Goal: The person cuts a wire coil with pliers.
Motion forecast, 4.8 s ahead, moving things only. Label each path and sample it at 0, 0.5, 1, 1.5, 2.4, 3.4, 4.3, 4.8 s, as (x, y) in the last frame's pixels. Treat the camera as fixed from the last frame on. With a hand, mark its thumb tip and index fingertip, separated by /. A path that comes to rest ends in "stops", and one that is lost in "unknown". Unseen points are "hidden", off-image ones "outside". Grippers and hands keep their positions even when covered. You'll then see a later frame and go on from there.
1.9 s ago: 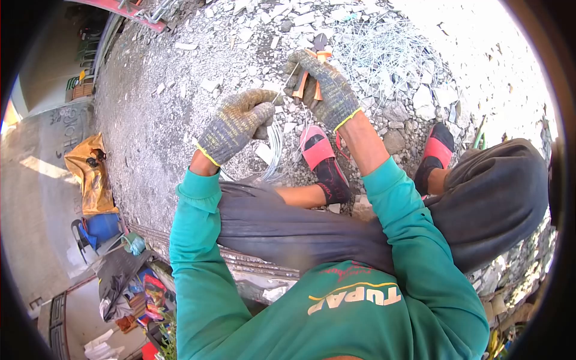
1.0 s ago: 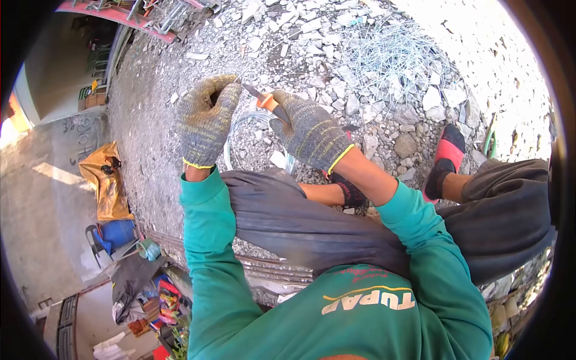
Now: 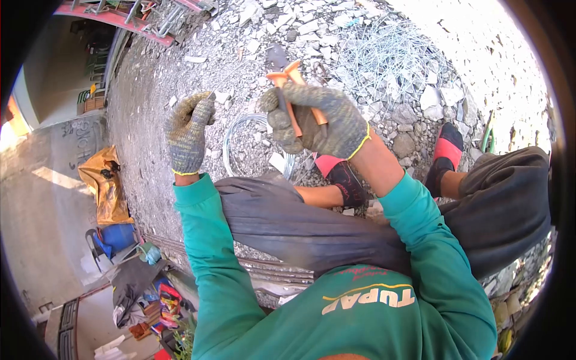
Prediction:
orange-handled pliers: (287, 85) (296, 91) (268, 102) (277, 104) (289, 95) (330, 67) (314, 81) (271, 101)
silver wire from coil: (218, 93) (225, 93) (253, 93) (261, 96) (234, 102) (265, 99) (250, 89) (253, 91)
left hand: (209, 100)/(209, 94) (217, 98)/(217, 95) (249, 102)/(249, 95) (256, 102)/(256, 95) (226, 111)/(228, 103) (260, 104)/(262, 101) (244, 93)/(243, 92) (251, 97)/(250, 93)
right hand: (287, 80)/(274, 90) (300, 108)/(298, 90) (271, 121)/(270, 99) (273, 119)/(276, 106) (282, 108)/(277, 111) (330, 73)/(340, 71) (310, 96)/(315, 94) (278, 118)/(275, 99)

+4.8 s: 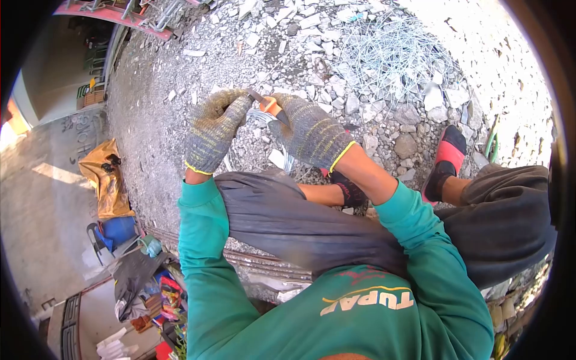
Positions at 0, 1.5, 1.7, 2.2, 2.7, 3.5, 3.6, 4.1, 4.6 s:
orange-handled pliers: (268, 105) (265, 110) (272, 112) (273, 111) (293, 100) (343, 77) (301, 91) (272, 105) (300, 86)
silver wire from coil: (249, 94) (247, 102) (254, 104) (255, 99) (220, 106) (239, 90) (244, 87) (250, 90) (233, 96)
left hand: (247, 102)/(247, 96) (242, 110)/(244, 102) (249, 113)/(250, 105) (250, 107)/(252, 100) (210, 115)/(214, 108) (235, 95)/(235, 94) (240, 92)/(238, 90) (246, 97)/(246, 94) (220, 105)/(228, 102)
right hand: (276, 123)/(273, 102) (269, 131)/(267, 113) (266, 131)/(270, 123) (270, 125)/(272, 115) (288, 106)/(277, 109) (334, 90)/(337, 90) (297, 109)/(304, 101) (270, 122)/(278, 111) (321, 79)/(285, 89)

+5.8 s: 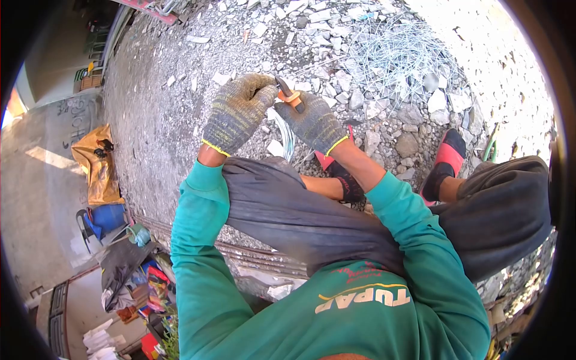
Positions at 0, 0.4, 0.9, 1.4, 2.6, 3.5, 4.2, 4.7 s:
orange-handled pliers: (290, 96) (286, 94) (310, 79) (348, 50) (295, 81) (292, 94) (280, 94) (287, 95)
silver wire from coil: (277, 85) (269, 80) (232, 82) (238, 85) (267, 67) (248, 73) (268, 77) (274, 81)
left hand: (272, 89)/(272, 84) (263, 85)/(264, 81) (223, 95)/(225, 88) (232, 89)/(231, 88) (263, 68)/(260, 68) (243, 79)/(241, 75) (264, 83)/(264, 77) (269, 85)/(268, 79)
right hand: (278, 107)/(283, 101) (281, 109)/(286, 97) (300, 88)/(285, 90) (347, 58)/(355, 55) (287, 94)/(297, 83) (293, 111)/(297, 98) (271, 108)/(280, 101) (273, 107)/(282, 100)

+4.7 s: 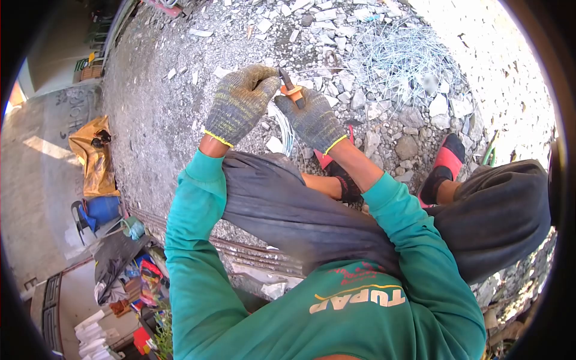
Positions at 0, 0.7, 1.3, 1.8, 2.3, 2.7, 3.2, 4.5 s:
orange-handled pliers: (292, 91) (286, 95) (375, 44) (335, 92) (348, 67) (309, 71) (273, 90) (274, 98)
silver wire from coil: (280, 76) (261, 70) (211, 65) (224, 63) (288, 95) (253, 72) (254, 76) (262, 83)
left hand: (275, 80)/(274, 74) (252, 77)/(253, 67) (210, 72)/(209, 64) (223, 73)/(234, 73) (281, 100)/(285, 99) (244, 77)/(246, 71) (249, 80)/(249, 73) (255, 85)/(255, 81)
right hand: (277, 103)/(285, 96) (285, 104)/(275, 105) (358, 55)/(359, 58) (327, 97)/(327, 98) (330, 67)/(328, 61) (299, 87)/(298, 85) (280, 107)/(281, 88) (278, 117)/(280, 102)

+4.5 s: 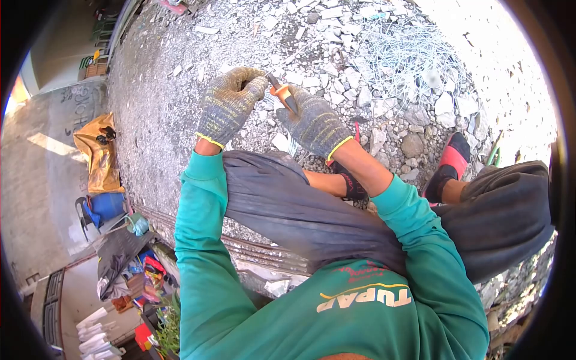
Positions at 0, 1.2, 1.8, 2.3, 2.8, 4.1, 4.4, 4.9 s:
orange-handled pliers: (281, 93) (296, 95) (298, 86) (329, 60) (394, 56) (281, 93) (332, 55) (300, 86)
silver wire from coil: (268, 77) (283, 84) (266, 76) (247, 75) (262, 70) (261, 73) (245, 64) (256, 73)
left hand: (261, 80)/(262, 76) (280, 87)/(277, 81) (258, 82)/(259, 76) (242, 82)/(241, 82) (260, 76)/(256, 75) (258, 78)/(260, 75) (230, 81)/(235, 77) (249, 77)/(249, 75)
right hand: (284, 112)/(287, 97) (287, 105)/(293, 105) (289, 101)/(289, 106) (322, 74)/(325, 77) (389, 68)/(393, 69) (282, 111)/(283, 97) (367, 54)/(321, 56) (304, 101)/(305, 91)

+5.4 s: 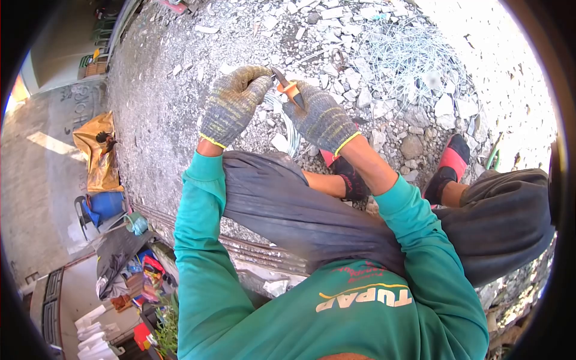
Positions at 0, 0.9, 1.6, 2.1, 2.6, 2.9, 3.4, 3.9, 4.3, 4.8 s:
orange-handled pliers: (288, 88) (292, 88) (329, 66) (359, 71) (282, 92) (283, 93) (284, 94) (325, 69) (286, 91) (289, 91)
silver wire from coil: (273, 76) (273, 75) (236, 78) (253, 67) (266, 72) (266, 74) (255, 77) (245, 71) (272, 72) (278, 77)
left hand: (267, 80)/(269, 75) (265, 80)/(266, 74) (231, 83)/(231, 82) (249, 72)/(245, 71) (262, 74)/(263, 74) (259, 77)/(262, 73) (245, 83)/(249, 75) (239, 77)/(241, 75) (267, 76)/(266, 71) (272, 80)/(271, 75)
right hand: (286, 104)/(286, 87) (287, 103)/(294, 92) (327, 80)/(328, 73) (355, 82)/(359, 78) (280, 110)/(285, 89) (283, 111)/(287, 95) (274, 110)/(278, 107) (312, 80)/(310, 83) (285, 109)/(289, 94) (280, 106)/(289, 100)

